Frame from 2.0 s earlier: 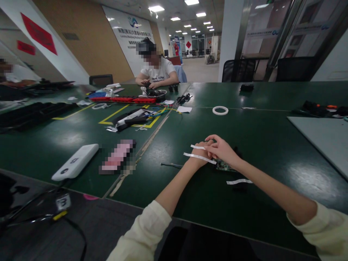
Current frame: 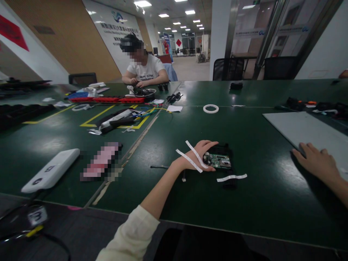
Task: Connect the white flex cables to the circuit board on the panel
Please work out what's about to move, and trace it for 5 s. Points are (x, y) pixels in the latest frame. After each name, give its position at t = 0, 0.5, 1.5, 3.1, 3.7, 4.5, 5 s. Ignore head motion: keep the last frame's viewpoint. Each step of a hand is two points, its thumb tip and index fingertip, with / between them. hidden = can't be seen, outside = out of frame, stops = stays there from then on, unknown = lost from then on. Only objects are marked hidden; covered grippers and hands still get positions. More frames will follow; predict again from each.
green circuit board in black bracket: (219, 160) (220, 154) (223, 154) (230, 160) stops
large grey display panel: (315, 138) (297, 144) (240, 164) hidden (240, 167) stops
white flat strip: (196, 154) (194, 152) (197, 152) (207, 157) (206, 157) (209, 156) (201, 151)
white flat strip: (189, 160) (189, 159) (191, 159) (200, 163) (200, 163) (202, 162) (195, 158)
white flat strip: (232, 177) (236, 170) (239, 170) (244, 177) (244, 175) (246, 174) (251, 164)
left hand: (213, 172)/(218, 142) (216, 165)/(217, 136) (219, 165)/(217, 142) (226, 172)/(223, 155) (228, 170)/(223, 151) (229, 173)/(225, 153) (221, 157)/(221, 142)

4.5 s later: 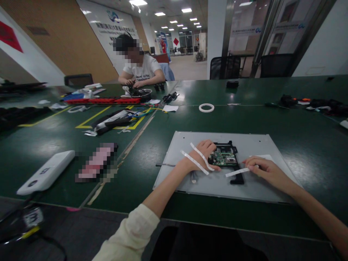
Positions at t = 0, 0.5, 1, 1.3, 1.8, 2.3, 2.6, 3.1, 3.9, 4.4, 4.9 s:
white flat strip: (202, 156) (193, 151) (191, 152) (190, 154) (188, 155) (202, 162) (211, 170) (216, 173) (214, 171) (210, 172) (201, 166)
white flat strip: (195, 162) (186, 158) (185, 158) (183, 160) (181, 160) (195, 170) (204, 179) (209, 183) (207, 182) (203, 182) (200, 177)
white flat strip: (238, 172) (244, 165) (244, 164) (243, 165) (239, 164) (232, 173) (236, 172) (234, 171) (232, 172) (232, 174) (230, 176)
left hand: (220, 172)/(217, 152) (213, 157)/(213, 142) (208, 167)/(211, 141) (206, 170)/(209, 141) (205, 169)/(206, 139) (224, 162)/(226, 157) (231, 171)/(228, 173) (227, 173)/(222, 175) (227, 176)/(219, 176) (221, 173)/(216, 175) (216, 161)/(212, 166)
right hand: (250, 168)/(248, 173) (256, 162)/(251, 163) (257, 162)/(252, 163) (255, 162)/(250, 164) (251, 161)/(245, 163) (247, 170)/(245, 175) (247, 170)/(246, 175) (241, 169)/(244, 174) (242, 173)/(246, 173) (245, 169)/(243, 166) (216, 178)/(218, 184)

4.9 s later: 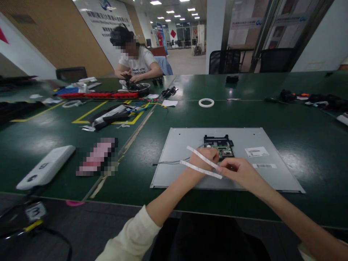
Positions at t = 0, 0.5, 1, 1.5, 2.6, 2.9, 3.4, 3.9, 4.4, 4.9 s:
white flat strip: (203, 157) (231, 133) (226, 137) (227, 140) (229, 141) (226, 139) (223, 144) stops
white flat strip: (201, 170) (193, 154) (205, 151) (206, 151) (207, 150) (206, 150) (202, 150) (188, 152) (202, 137) (191, 145)
left hand: (216, 154)/(213, 159) (207, 137)/(207, 138) (216, 137)/(221, 131) (222, 140)/(224, 139) (221, 141)/(223, 133) (221, 139)/(221, 130) (218, 137)/(218, 128) (203, 156)/(200, 138) (183, 156)/(191, 147) (180, 155)/(190, 152)
right hand: (218, 169)/(219, 175) (239, 139)/(239, 143) (231, 142)/(232, 147) (233, 144)/(234, 152) (239, 150)/(244, 155) (231, 146)/(229, 143) (223, 158)/(217, 157) (210, 156)/(206, 156) (208, 144)/(208, 143) (196, 159)/(194, 157)

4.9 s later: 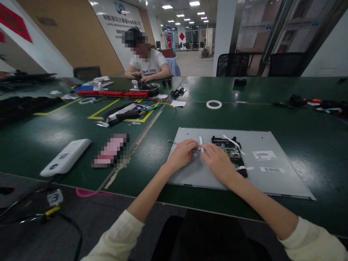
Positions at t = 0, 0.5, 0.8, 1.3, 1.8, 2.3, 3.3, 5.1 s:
large grey display panel: (228, 158) (228, 158) (228, 158) (228, 158) (228, 158) (228, 158) (229, 157) (311, 129)
left hand: (189, 152)/(198, 150) (195, 152)/(200, 151) (196, 149)/(203, 142) (200, 150)/(205, 141) (203, 154)/(204, 140) (203, 158)/(204, 138) (195, 138)/(195, 126) (188, 136)/(189, 129)
right hand: (205, 157)/(203, 155) (205, 158)/(202, 157) (204, 157)/(202, 158) (196, 170)/(199, 160) (197, 179)/(200, 167) (203, 181)/(202, 173) (261, 161)/(256, 146) unknown

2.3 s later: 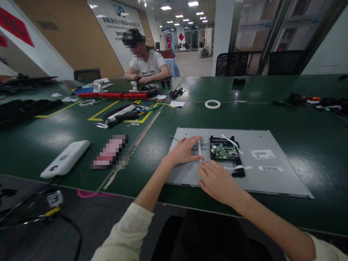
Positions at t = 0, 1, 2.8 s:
large grey display panel: (227, 158) (226, 157) (301, 128)
left hand: (201, 158)/(202, 138) (192, 138)/(192, 126) (186, 137)/(187, 129)
right hand: (200, 181)/(200, 173) (259, 161)/(254, 145) unknown

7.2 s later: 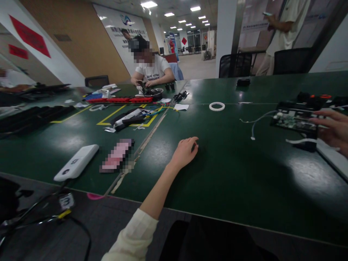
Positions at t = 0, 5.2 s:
green circuit board in black bracket: (295, 121) (227, 157)
white flat strip: (301, 141) (243, 175)
left hand: (198, 146)/(200, 140) (221, 148)/(222, 138)

